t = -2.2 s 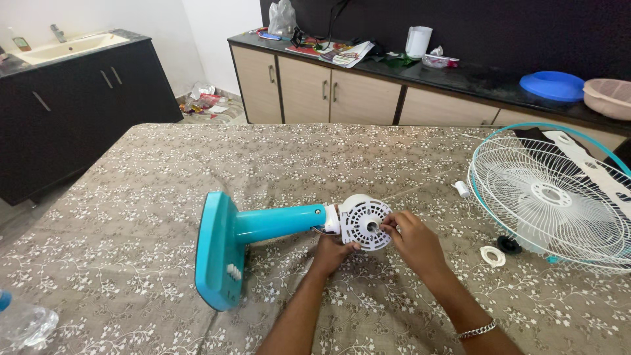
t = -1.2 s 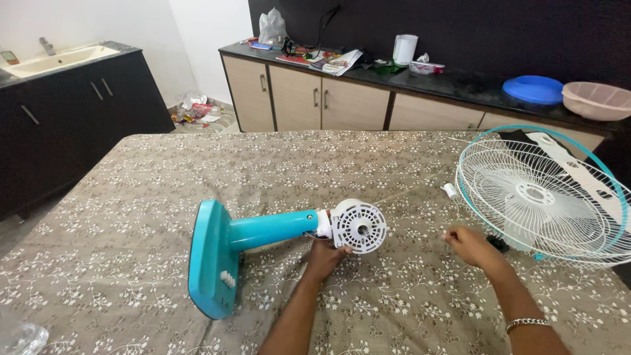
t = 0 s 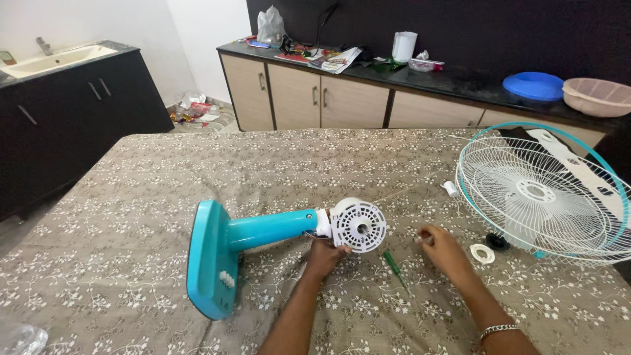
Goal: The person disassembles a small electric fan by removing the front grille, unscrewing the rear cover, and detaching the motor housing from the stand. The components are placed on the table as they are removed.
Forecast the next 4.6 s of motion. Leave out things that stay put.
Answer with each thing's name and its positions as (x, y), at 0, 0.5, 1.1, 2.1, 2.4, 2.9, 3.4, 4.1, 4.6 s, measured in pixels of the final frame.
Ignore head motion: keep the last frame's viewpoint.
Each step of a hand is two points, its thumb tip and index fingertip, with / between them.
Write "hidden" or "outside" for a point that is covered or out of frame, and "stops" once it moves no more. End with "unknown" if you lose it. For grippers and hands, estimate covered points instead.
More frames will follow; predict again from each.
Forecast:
green-handled screwdriver: (394, 269) (394, 269) (394, 269) (408, 226) (384, 235) (387, 239) (385, 242) (376, 240) (373, 236)
left hand: (353, 248)/(340, 224) (356, 247)/(342, 223) (354, 249)/(336, 221) (348, 245)/(329, 212) (352, 245)/(329, 214) (350, 245)/(328, 215) (352, 246)/(329, 214) (356, 243)/(339, 219) (354, 248)/(333, 214)
right hand: (416, 241)/(417, 235) (440, 242)/(441, 238) (447, 228)/(450, 226) (408, 230)/(402, 223) (384, 241)/(385, 231) (383, 244)/(391, 234) (380, 246)/(391, 239) (370, 249)/(373, 234) (372, 246)/(370, 230)

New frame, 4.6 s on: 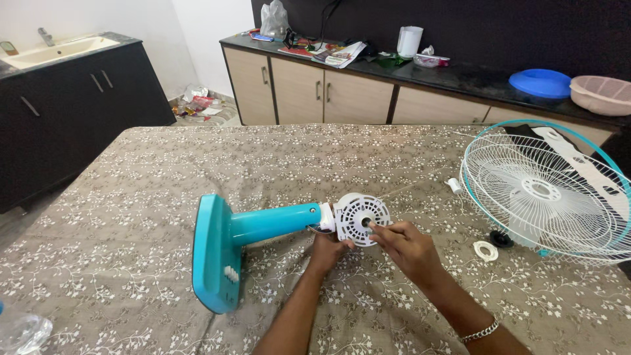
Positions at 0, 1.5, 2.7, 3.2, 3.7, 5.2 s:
green-handled screwdriver: (376, 232) (378, 235) (371, 236) (374, 240) (377, 242) (406, 219)
right hand: (374, 242)/(372, 225) (373, 258)/(375, 241) (369, 249)/(364, 243) (371, 257)/(371, 251) (379, 253)/(371, 249) (413, 223)/(416, 211)

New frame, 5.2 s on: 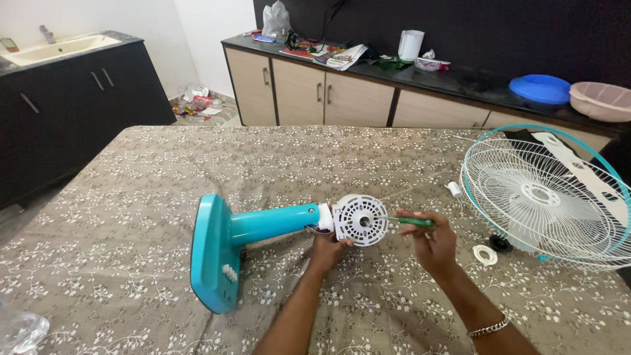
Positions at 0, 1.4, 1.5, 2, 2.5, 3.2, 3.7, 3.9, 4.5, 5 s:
green-handled screwdriver: (407, 221) (369, 212) (366, 212) (370, 210) stops
left hand: (352, 244)/(330, 209) (356, 243)/(344, 217) (356, 242)/(345, 219) (356, 241)/(343, 215) (354, 242)/(337, 214) (357, 241)/(340, 215) (356, 241)/(344, 217) (357, 241)/(341, 213) stops
right hand: (414, 225)/(417, 213) (365, 223)/(362, 206) (364, 222)/(358, 206) (368, 218)/(363, 203) (375, 218)/(373, 210) stops

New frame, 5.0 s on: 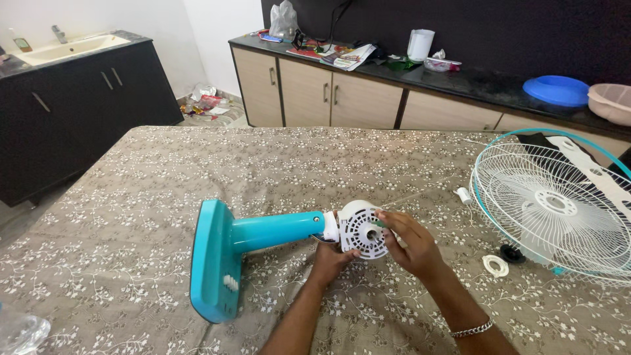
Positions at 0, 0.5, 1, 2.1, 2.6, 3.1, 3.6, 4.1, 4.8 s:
green-handled screwdriver: (381, 223) (386, 221) (397, 219) (384, 225) (386, 224) (384, 221) (382, 223) stops
right hand: (385, 232)/(382, 217) (381, 229)/(385, 214) (391, 222)/(398, 212) (379, 233)/(384, 217) (384, 227)/(390, 219) (381, 231)/(382, 219) (380, 234)/(380, 220) (383, 234)/(377, 221) (378, 237)/(372, 224)

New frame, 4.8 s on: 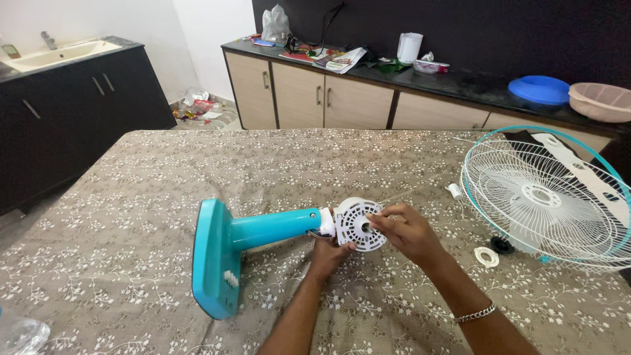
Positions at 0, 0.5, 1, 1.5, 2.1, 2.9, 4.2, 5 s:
green-handled screwdriver: (374, 220) (372, 219) (373, 218) (371, 216) (385, 212) (378, 214) (369, 215) (375, 215)
left hand: (356, 245)/(332, 211) (357, 245)/(340, 219) (358, 246)/(338, 215) (357, 246)/(341, 221) (355, 245)/(331, 211) (355, 248)/(336, 218) (356, 246)/(333, 212) (354, 247)/(331, 212)
right hand: (373, 230)/(367, 217) (371, 228)/(369, 214) (374, 227)/(369, 219) (371, 228)/(368, 220) (379, 224)/(371, 216) (376, 219)/(371, 194) (370, 229)/(362, 214) (373, 225)/(369, 211)

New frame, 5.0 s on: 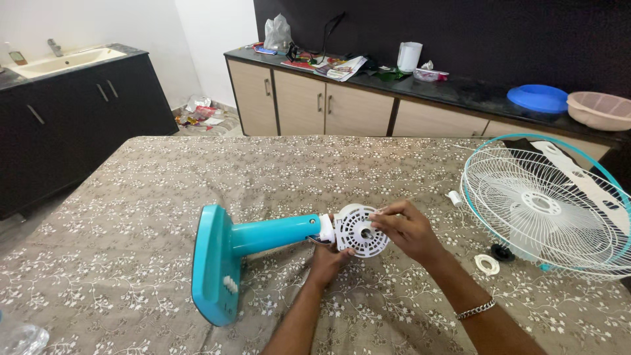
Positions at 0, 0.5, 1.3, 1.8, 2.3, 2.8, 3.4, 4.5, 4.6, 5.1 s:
green-handled screwdriver: (375, 220) (373, 220) (376, 221) (374, 217) (376, 216) (380, 215) (380, 215) (404, 206) (403, 202) (378, 215)
left hand: (354, 252)/(331, 217) (357, 250)/(332, 219) (357, 254)/(332, 221) (355, 250)/(332, 218) (357, 253)/(332, 218) (359, 251)/(334, 217) (359, 252)/(339, 222) (359, 251)/(335, 219) (360, 250)/(344, 226) (358, 253)/(335, 220)
right hand: (373, 230)/(369, 217) (372, 228)/(370, 216) (373, 234)/(373, 223) (377, 229)/(374, 215) (381, 228)/(380, 216) (382, 223)/(381, 209) (377, 226)/(377, 213) (397, 210)/(393, 198) (396, 204)/(390, 202) (366, 227)/(375, 223)

